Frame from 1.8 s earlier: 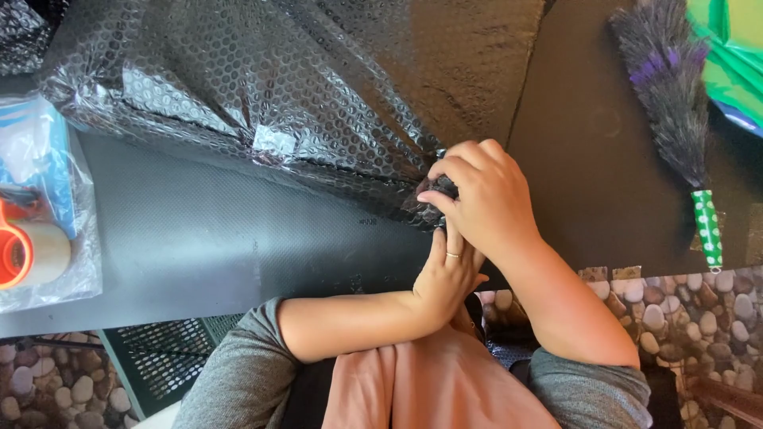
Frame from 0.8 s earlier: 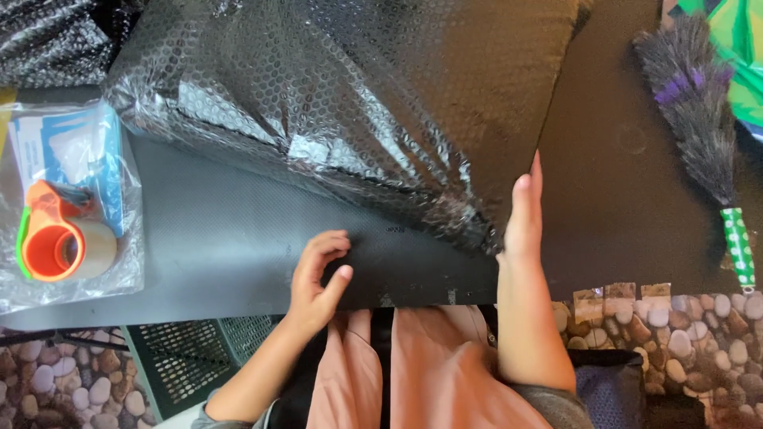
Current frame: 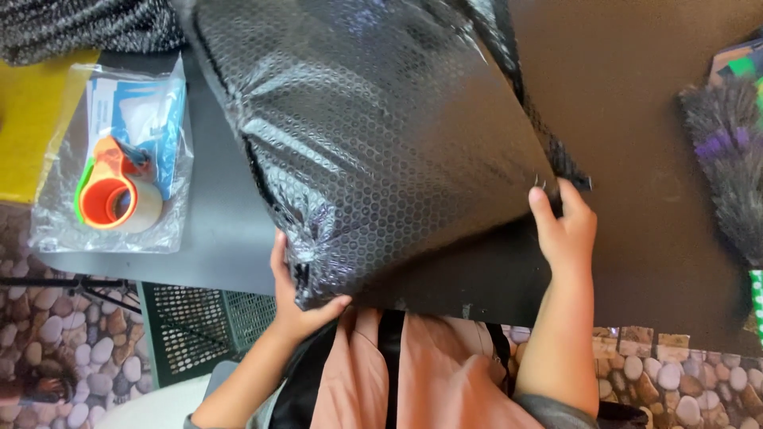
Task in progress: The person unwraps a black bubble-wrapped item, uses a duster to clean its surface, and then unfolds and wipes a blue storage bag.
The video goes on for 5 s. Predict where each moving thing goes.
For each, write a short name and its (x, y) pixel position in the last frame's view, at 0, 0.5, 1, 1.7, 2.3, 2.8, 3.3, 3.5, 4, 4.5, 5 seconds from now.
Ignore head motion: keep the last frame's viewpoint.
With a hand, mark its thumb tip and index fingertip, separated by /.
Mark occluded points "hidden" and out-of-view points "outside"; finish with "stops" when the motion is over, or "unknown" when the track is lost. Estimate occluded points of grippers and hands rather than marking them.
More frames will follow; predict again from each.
black bubble-wrapped package: (364, 131) (411, 130) (411, 99) (410, 105) (404, 90) (409, 85) (412, 88) (415, 85) (427, 82) stops
blue bag strap: hidden (538, 199) (538, 199) (468, 229) hidden hidden hidden hidden hidden hidden hidden
left hand: (345, 298)/(279, 237) (258, 209)/(203, 167) (252, 177)/(211, 137) (417, 193)/(425, 182) (430, 163)/(443, 150) (428, 205)/(439, 200) (418, 216)/(422, 216) (408, 203)/(422, 195) (426, 269)/(429, 191) (423, 225)/(423, 218) (422, 232)/(429, 231)
right hand: (537, 191)/(542, 182) (351, 386)/(319, 338) (562, 211)/(577, 200) (451, 240)/(450, 231) (496, 109)/(464, 116) (628, 157)/(563, 146) (516, 221)/(543, 223) (513, 205)/(543, 202) (451, 192)/(462, 161) (439, 221)/(466, 178) (521, 172)/(557, 159)

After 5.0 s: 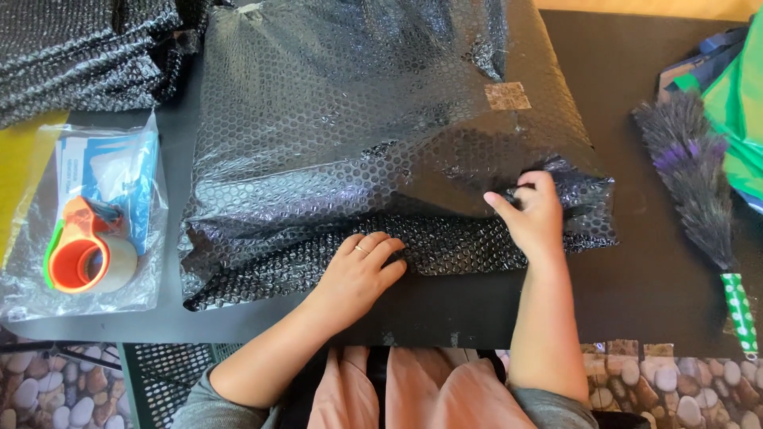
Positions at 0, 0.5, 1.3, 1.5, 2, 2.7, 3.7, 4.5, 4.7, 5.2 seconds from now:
black bubble-wrapped package: (387, 125) (382, 131) (379, 124) (374, 121) (375, 115) (377, 112) (398, 129) (356, 119) (352, 111) (360, 103)
piece of clear tape: (590, 362) (590, 362) (590, 362) (590, 362) (590, 362) (590, 362) (651, 355) (435, 223) (386, 186) (378, 176)
left hand: (396, 266)/(403, 265) (378, 284)/(381, 284) (367, 248)/(368, 246) (367, 207)/(371, 205) (359, 175)/(361, 178) (390, 206)/(395, 197) (388, 210)/(381, 183) (377, 212)/(374, 181) (377, 213)/(371, 187) (374, 214)/(372, 190)
right hand: (488, 197)/(520, 182) (482, 222)/(502, 210) (391, 284)/(398, 219) (407, 252)/(406, 220) (440, 188)/(446, 179) (396, 219)/(389, 179) (665, 358)/(651, 364) (440, 216)/(449, 218) (399, 185)/(399, 184) (388, 186)/(385, 161)

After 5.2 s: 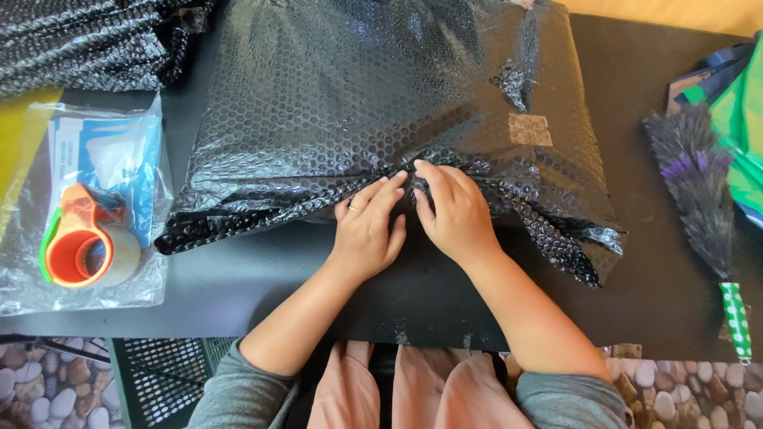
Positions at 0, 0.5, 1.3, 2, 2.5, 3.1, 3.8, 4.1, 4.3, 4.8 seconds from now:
black bubble-wrapped package: (393, 101) (432, 110) (437, 126) (438, 124) (440, 123) (387, 148) (382, 145) (402, 147) (420, 137) (435, 105)
piece of clear tape: (411, 179) (499, 166) stops
piece of clear tape: (643, 354) (643, 354) (643, 354) (643, 354) (643, 354) (640, 358) (638, 361) (566, 302) (417, 276) (324, 185)
left hand: (400, 216)/(401, 192) (278, 278)/(218, 240) (276, 297)/(254, 312) (347, 265)/(342, 242) (326, 221)/(296, 211) (302, 210)/(289, 216) (305, 213)/(291, 217) (299, 210)/(294, 214) (300, 210)/(296, 219) (308, 205)/(299, 218)
right hand: (416, 189)/(416, 163) (495, 160)/(493, 151) (361, 271)/(349, 259) (346, 276)/(365, 276) (307, 207)/(324, 183) (674, 363)/(682, 358) (646, 368)/(650, 376) (581, 302)/(585, 315) (420, 263)/(442, 265) (335, 192)/(337, 164)

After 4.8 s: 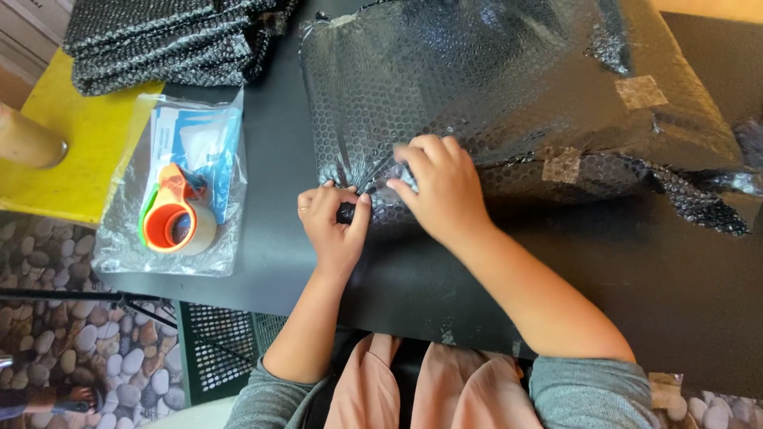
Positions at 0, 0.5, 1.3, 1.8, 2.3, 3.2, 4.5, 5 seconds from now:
black bubble-wrapped package: (501, 101) (500, 100) (453, 107) (439, 124) (441, 135) (429, 128) (416, 129) (473, 150)
piece of clear tape: (665, 384) (665, 384) (665, 384) (665, 384) (665, 384) (665, 384) hidden (645, 383)
left hand: (367, 194)/(357, 206) (369, 198)/(362, 206) (308, 188)/(319, 140) (460, 300)/(519, 269) (506, 310)/(503, 309) (551, 288)/(550, 272) (546, 309)/(559, 260) (565, 309)/(568, 246)
right hand: (393, 184)/(397, 157) (384, 198)/(377, 160) (600, 312)/(638, 276) (559, 337)/(539, 328) (553, 325)/(572, 325) (521, 287)/(528, 280) (624, 299)/(642, 290) (661, 406)/(652, 397)

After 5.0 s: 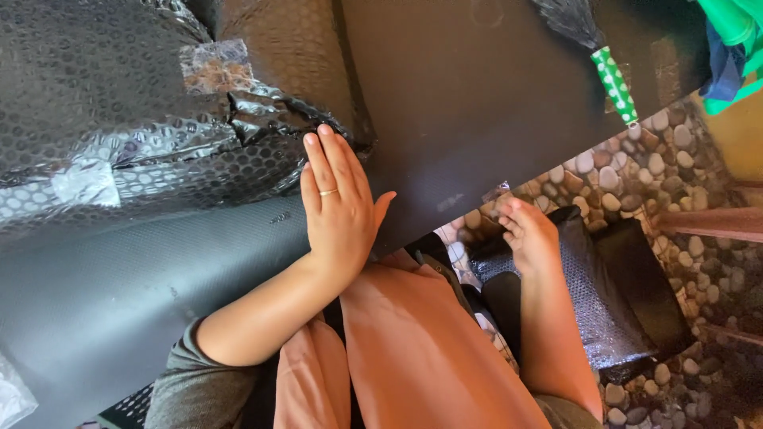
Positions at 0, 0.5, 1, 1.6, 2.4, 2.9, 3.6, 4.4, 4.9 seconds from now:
black bubble-wrapped package: (155, 95) (76, 106) (67, 81) (30, 84) (107, 84) (118, 49) (140, 68) (156, 52) (156, 58)
feather duster with green dotted handle: (587, 36) (587, 36) (587, 36) (587, 36) (587, 36) outside outside outside outside
piece of clear tape: (497, 194) (458, 205) (269, 136) (261, 143) (336, 40) stops
left hand: (389, 190)/(338, 137) (407, 186)/(340, 130) (407, 188)/(361, 138) (393, 205)/(372, 154) outside outside outside outside outside
right hand: (514, 205)/(508, 200) (485, 201)/(492, 211) (293, 137)/(282, 116) (302, 146)/(255, 61) (419, 99)/outside (586, 66)/(594, 76) outside outside outside

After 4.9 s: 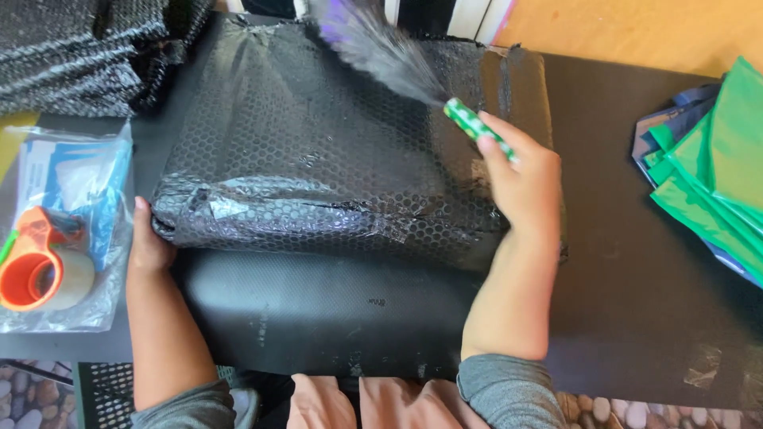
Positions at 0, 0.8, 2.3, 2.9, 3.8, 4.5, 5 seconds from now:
black bubble-wrapped package: (358, 149) (362, 136) (363, 148) (364, 149) (380, 148) (394, 139) (402, 142)
feather duster with green dotted handle: (393, 60) (379, 175) (579, 119) (578, 120) (675, 105) (523, 37) (463, 31)
left hand: (139, 196)/(183, 181) (135, 200)/(179, 183) (137, 194)/(181, 177) (129, 191)/(177, 174) (213, 147)/(217, 137) (240, 163)/(257, 112) (202, 124)/(230, 126)
right hand: (485, 139)/(483, 116) (554, 193)/(546, 180) (720, 214)/(691, 206) (719, 224)/(685, 212) (732, 194)/(727, 171) (532, 80)/(537, 67) (510, 76)/(514, 62)

